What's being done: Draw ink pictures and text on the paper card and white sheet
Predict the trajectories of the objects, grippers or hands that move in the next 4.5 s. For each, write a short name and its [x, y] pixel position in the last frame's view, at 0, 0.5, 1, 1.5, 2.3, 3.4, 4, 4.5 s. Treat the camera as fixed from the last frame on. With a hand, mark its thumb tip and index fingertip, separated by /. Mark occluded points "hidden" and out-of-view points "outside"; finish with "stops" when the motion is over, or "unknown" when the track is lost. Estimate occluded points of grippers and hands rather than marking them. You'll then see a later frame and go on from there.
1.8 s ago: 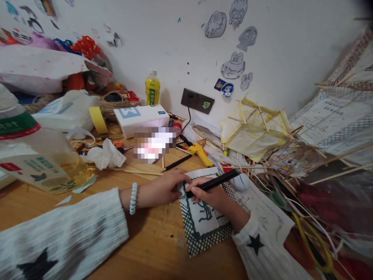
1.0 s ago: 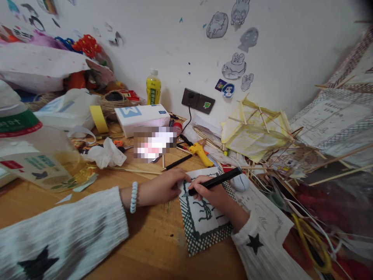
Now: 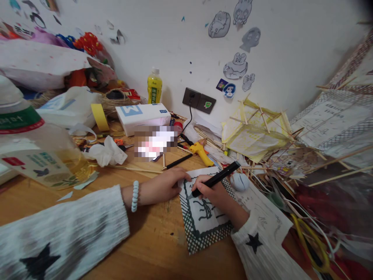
black marker pen: [216, 179] [214, 183] [215, 181] [215, 182] [216, 180] [217, 190] stops
right hand: [194, 186]/[192, 192] [190, 187]/[185, 188] [193, 184]/[190, 189] [191, 183]/[188, 185] [194, 183]/[191, 187] [193, 186]/[186, 186] [192, 190]/[185, 191] [195, 185]/[188, 187]

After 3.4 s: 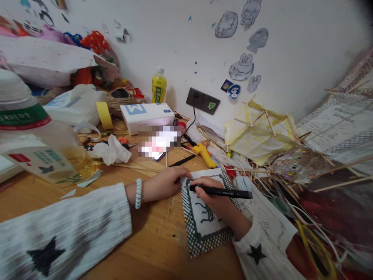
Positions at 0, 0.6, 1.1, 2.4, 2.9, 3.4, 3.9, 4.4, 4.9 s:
left hand: [177, 184]/[193, 182] [177, 183]/[191, 180] [178, 183]/[192, 180] [178, 186]/[192, 180] [181, 188]/[192, 180] [178, 188]/[192, 180] [181, 192]/[192, 180] stops
right hand: [196, 187]/[189, 187] [195, 191]/[188, 192] [198, 186]/[191, 188] [200, 185]/[194, 186] [196, 192]/[189, 197] [201, 186]/[194, 189] [196, 193]/[191, 199] [200, 188]/[194, 192] [195, 194]/[191, 201]

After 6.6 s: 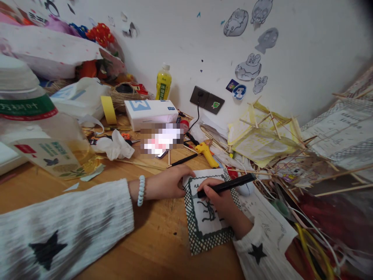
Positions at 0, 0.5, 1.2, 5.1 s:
black marker pen: [226, 186] [221, 191] [225, 185] [276, 208]
paper card with green crosshatched border: [210, 210] [211, 210] [211, 210] [205, 180]
left hand: [182, 192]/[196, 180] [181, 192]/[195, 179] [182, 192]/[195, 179] [197, 167]/[193, 168]
right hand: [203, 188]/[198, 193] [196, 197]/[194, 206] [203, 188]/[199, 195] [256, 184]/[253, 180]

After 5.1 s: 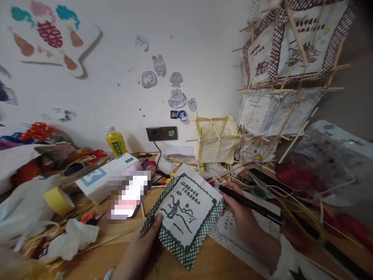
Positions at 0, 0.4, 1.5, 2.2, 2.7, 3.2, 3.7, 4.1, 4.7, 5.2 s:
black marker pen: [248, 204] [244, 207] [246, 237] [230, 232] [229, 240] [230, 236] [231, 232] [231, 233] [231, 232] [226, 259]
paper card with green crosshatched border: [183, 215] [187, 223] [171, 225] [180, 231] [178, 232] [178, 232] [177, 233] [176, 233] [178, 232] [171, 235]
left hand: [165, 210]/[171, 208] [168, 213]/[177, 210] [178, 231]/[172, 204] [183, 243]/[184, 216] [184, 249]/[187, 222] [183, 248]/[187, 222] [182, 245]/[183, 216] [181, 246]/[182, 217] [181, 247]/[186, 220] [170, 248]/[186, 233]
right hand: [224, 191]/[223, 187] [220, 199]/[217, 191] [224, 208]/[221, 197] [198, 238]/[199, 253] [198, 245]/[197, 260] [200, 242]/[199, 259] [202, 240]/[202, 256] [202, 239]/[202, 255] [203, 234]/[200, 246] [218, 272]/[207, 263]

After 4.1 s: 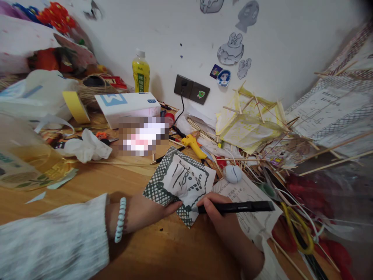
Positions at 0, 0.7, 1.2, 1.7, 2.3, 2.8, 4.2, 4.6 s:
black marker pen: [234, 208] [239, 207] [256, 232] [275, 207] [261, 206] [250, 209] [220, 203] [221, 204]
paper card with green crosshatched border: [181, 184] [181, 184] [180, 184] [198, 190] [207, 188] [201, 187] stops
left hand: [181, 196]/[192, 174] [179, 196]/[192, 178] [178, 194]/[194, 188] [174, 198]/[178, 209] [192, 175]/[198, 185] [194, 174]/[187, 183] [178, 203]/[195, 194] [180, 202]/[196, 196]
right hand: [203, 199]/[197, 210] [209, 197]/[200, 204] [242, 239]/[225, 224] [248, 190]/[245, 173] [240, 187]/[246, 174] [213, 201]/[199, 200] [187, 206]/[190, 218] [186, 201]/[184, 210]

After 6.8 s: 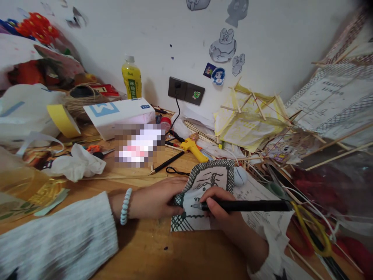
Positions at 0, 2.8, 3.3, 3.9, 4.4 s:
black marker pen: [244, 205] hidden hidden [279, 195] [243, 173]
paper card with green crosshatched border: [204, 194] [206, 192] [206, 183] [202, 191] [207, 192]
left hand: [183, 212]/[201, 199] [181, 218]/[201, 198] [185, 214]/[200, 198] [183, 174]/[182, 156] [240, 183]/[234, 173]

